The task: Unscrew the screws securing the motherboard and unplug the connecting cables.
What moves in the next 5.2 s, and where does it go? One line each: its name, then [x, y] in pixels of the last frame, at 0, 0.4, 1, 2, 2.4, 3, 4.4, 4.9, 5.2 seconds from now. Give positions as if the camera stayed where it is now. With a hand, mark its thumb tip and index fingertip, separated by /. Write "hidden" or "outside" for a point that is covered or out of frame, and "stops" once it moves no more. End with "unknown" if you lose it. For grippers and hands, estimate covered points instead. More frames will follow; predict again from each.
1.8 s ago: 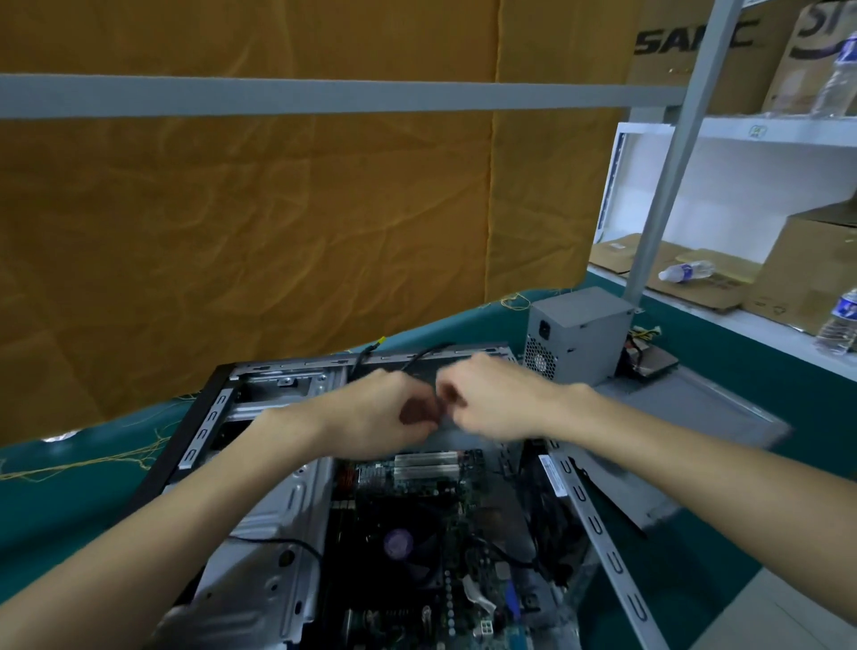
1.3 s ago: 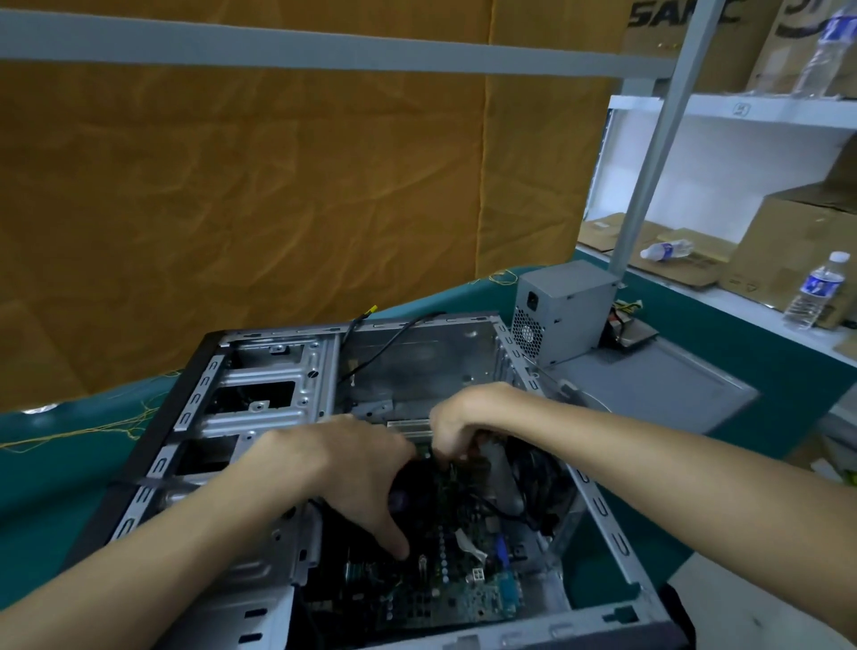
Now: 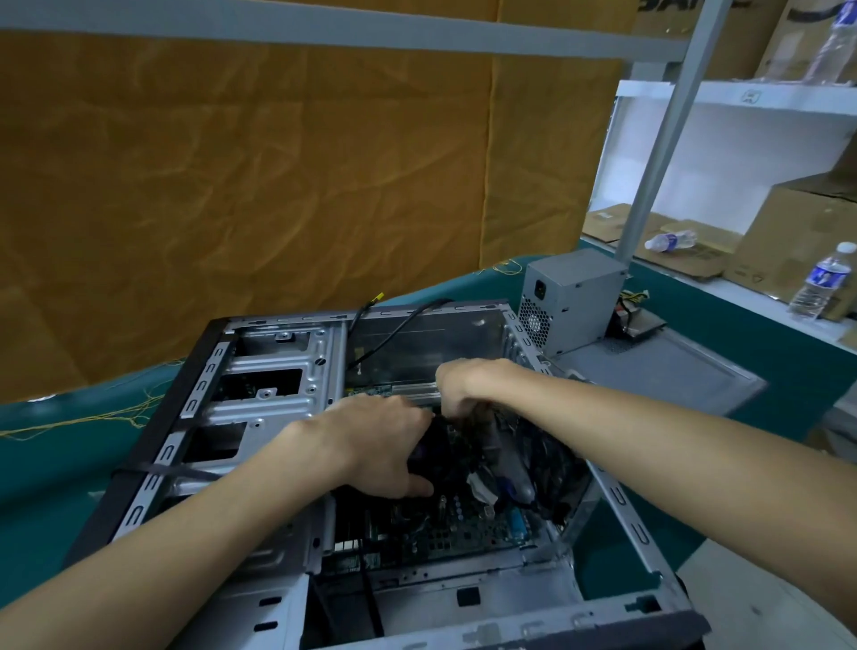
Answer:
left hand: [431, 486]/[415, 437] [430, 484]/[418, 421] [429, 486]/[419, 422] [428, 486]/[420, 417] [428, 484]/[420, 418] [427, 482]/[421, 413] [428, 481]/[420, 410] [427, 480]/[416, 417] [427, 481]/[412, 427]
right hand: [466, 402]/[466, 407] [469, 411]/[472, 423] [469, 420]/[468, 420] [474, 415]/[470, 416] [475, 417]/[472, 417] [459, 416]/[465, 427] [444, 424]/[456, 426] [446, 422]/[460, 427] [447, 421]/[453, 420]

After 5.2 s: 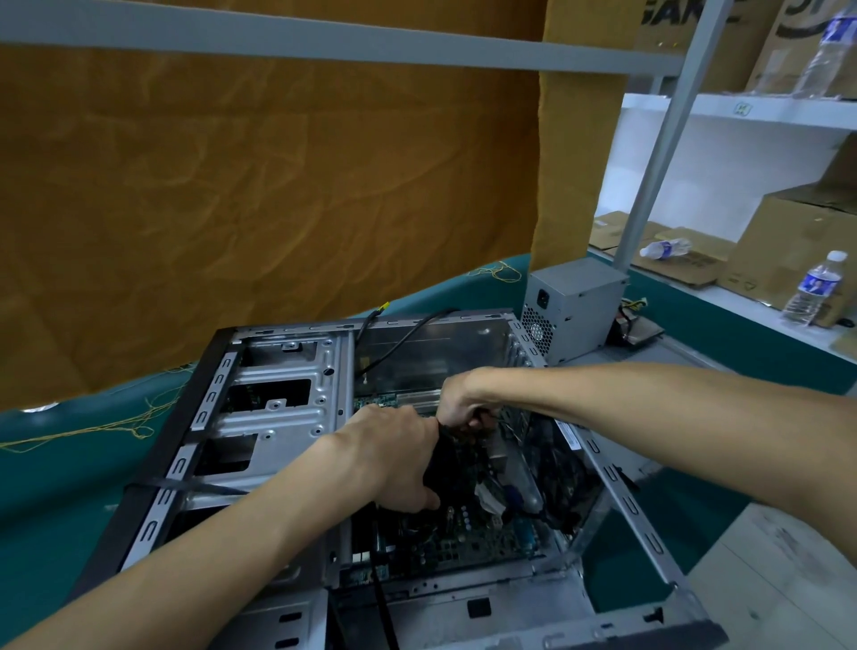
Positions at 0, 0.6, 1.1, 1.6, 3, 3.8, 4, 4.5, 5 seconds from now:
open desktop computer case: [386, 482] [386, 482] [386, 482] [378, 488] [377, 488] [400, 491] stops
green motherboard with CPU cooler: [442, 485] [443, 484] [446, 483] [443, 493] [443, 493] [476, 491] stops
black cable with white tag: [510, 507] [510, 507] [510, 507] [510, 507] [510, 507] [538, 516] [530, 515] stops
left hand: [437, 491]/[420, 436] [441, 494]/[425, 433] [440, 498]/[418, 443] [361, 427]/[350, 353] [357, 430]/[396, 408] [474, 515]/[448, 453] [464, 494]/[455, 446] [475, 516]/[459, 434] [480, 512]/[463, 415]
right hand: [452, 429]/[459, 429] [462, 407]/[464, 414] [487, 361]/[481, 369] [445, 356]/[439, 301] [557, 375]/[550, 319] [515, 522]/[527, 505] [520, 528]/[515, 499] [514, 533]/[523, 507] [518, 494]/[512, 475]

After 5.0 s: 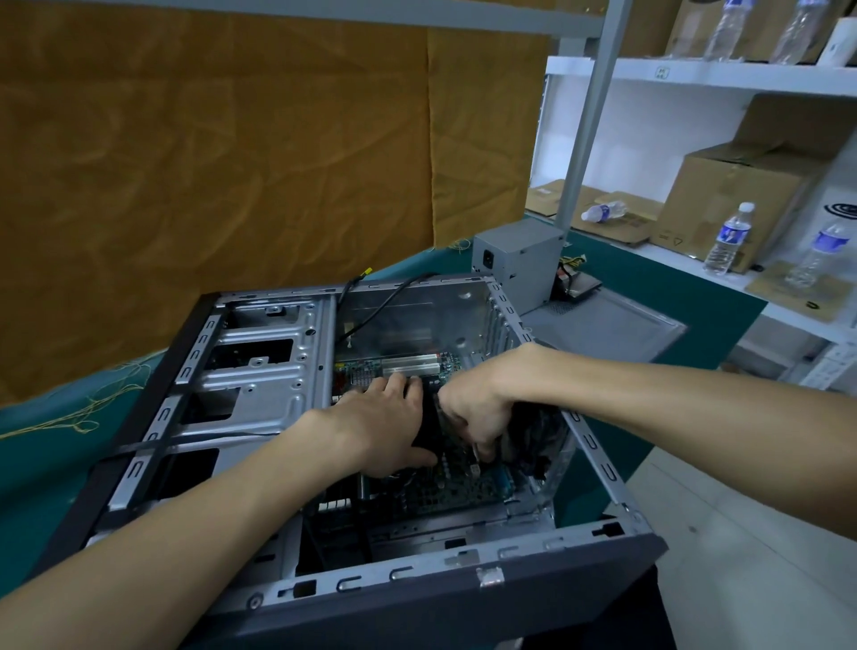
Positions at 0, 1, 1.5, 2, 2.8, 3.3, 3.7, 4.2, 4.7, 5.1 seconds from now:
black cable with white tag: [482, 458] [488, 459] [493, 464] [495, 457] [492, 458] [493, 461] [496, 454] [500, 442] [500, 436] [422, 503]
left hand: [437, 454]/[417, 371] [410, 462]/[396, 400] [408, 463]/[400, 380] [405, 465]/[400, 392] [407, 464]/[400, 389] [405, 465]/[400, 386] [408, 464]/[402, 389] [409, 460]/[399, 395] [410, 449]/[388, 413] [410, 434]/[388, 403]
right hand: [473, 436]/[468, 422] [469, 472]/[460, 447] [480, 453]/[481, 444] [476, 447]/[481, 443] [468, 454]/[466, 447] [484, 441]/[481, 435] [477, 451]/[478, 439] [481, 395]/[475, 395] [456, 424]/[473, 412] [463, 393]/[476, 386]

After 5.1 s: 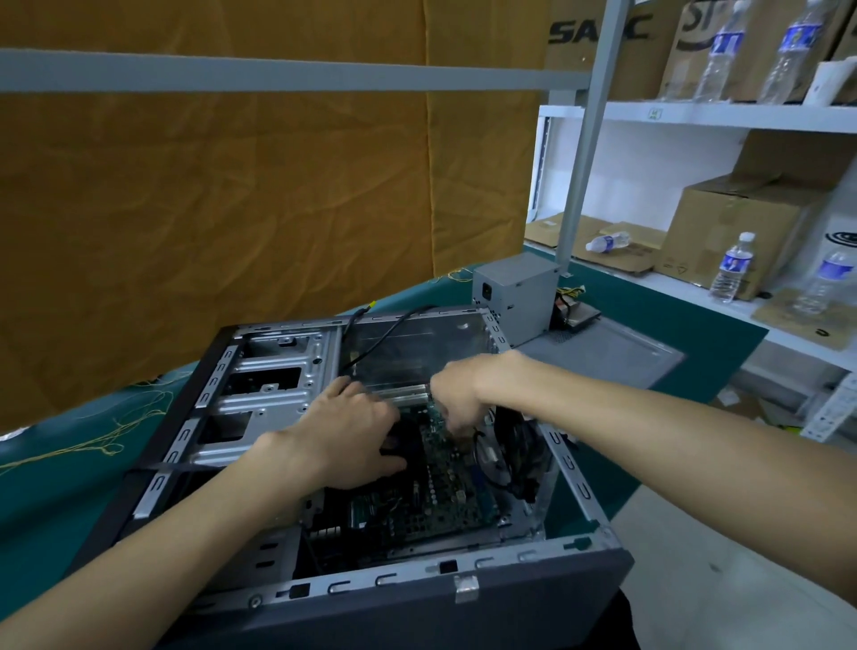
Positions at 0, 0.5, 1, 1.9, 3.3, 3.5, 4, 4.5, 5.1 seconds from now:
open desktop computer case: [362, 465] [367, 463] [314, 462] [364, 450] [375, 448] stops
green motherboard with CPU cooler: [416, 466] [387, 488] stops
left hand: [407, 456]/[388, 427] [350, 423]/[333, 359] [301, 398]/[338, 335] [286, 398]/[309, 383] [274, 413]/[286, 383] stops
right hand: [459, 418]/[470, 411] [427, 348]/[417, 300] [464, 341]/[463, 323] [327, 478]/[360, 417] [314, 493]/[322, 483] [315, 492]/[327, 481] [314, 493]/[326, 481] stops

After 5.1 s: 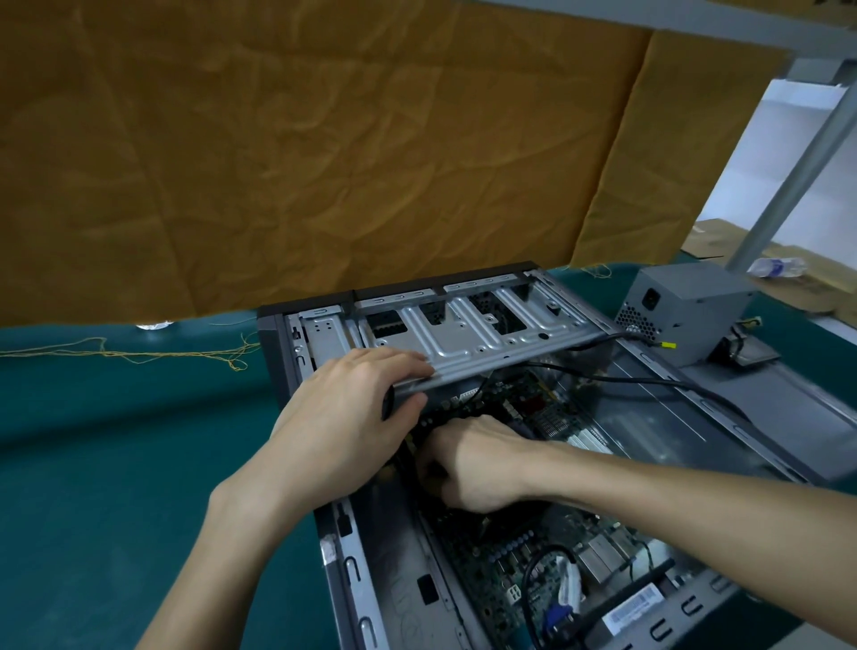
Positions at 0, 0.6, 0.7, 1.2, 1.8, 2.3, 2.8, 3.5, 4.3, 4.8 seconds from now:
left hand: [423, 388]/[437, 362] [425, 387]/[438, 361] [423, 386]/[437, 359] [425, 387]/[436, 360] [422, 387]/[433, 362] [422, 387]/[433, 361] [423, 385]/[433, 363] [389, 373]/[426, 362] [374, 366]/[394, 360] [376, 365]/[394, 360]
right hand: [432, 473]/[436, 470] [429, 473]/[432, 468] [427, 469]/[434, 463] [427, 476]/[436, 472] [431, 478]/[440, 480] [428, 575]/[400, 518] [510, 543]/[449, 437] [410, 441]/[411, 410] [409, 441]/[416, 448] [413, 444]/[416, 450]

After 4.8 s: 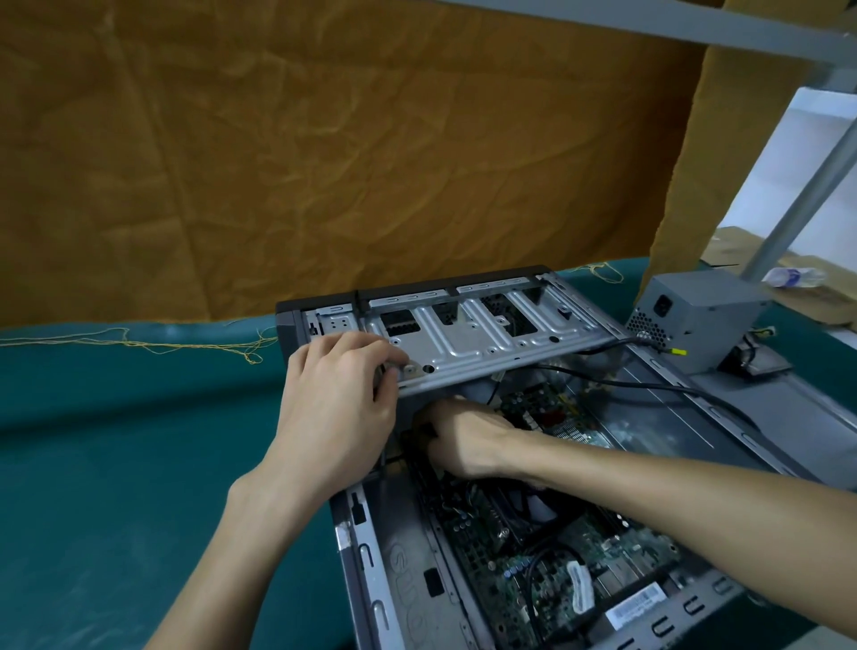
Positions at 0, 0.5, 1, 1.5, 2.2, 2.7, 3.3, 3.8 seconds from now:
green motherboard with CPU cooler: [538, 507] [538, 507] [538, 507] [538, 507] [554, 500] [558, 508] [531, 506] [527, 499]
black cable with white tag: [546, 560] [546, 560] [546, 560] [546, 560] [546, 560] [546, 560] [546, 560] [560, 571]
left hand: [389, 362]/[407, 358] [389, 362]/[406, 359] [389, 362]/[407, 358] [391, 362]/[408, 356] [593, 514]/[528, 438] [583, 496]/[530, 444] [561, 528]/[507, 450] [549, 477]/[515, 438]
right hand: [422, 441]/[424, 447] [421, 438]/[421, 446] [426, 433]/[426, 436] [420, 441]/[419, 418] [640, 364]/[664, 351] [632, 370]/[660, 345] [584, 534]/[584, 531] [604, 544]/[601, 555]

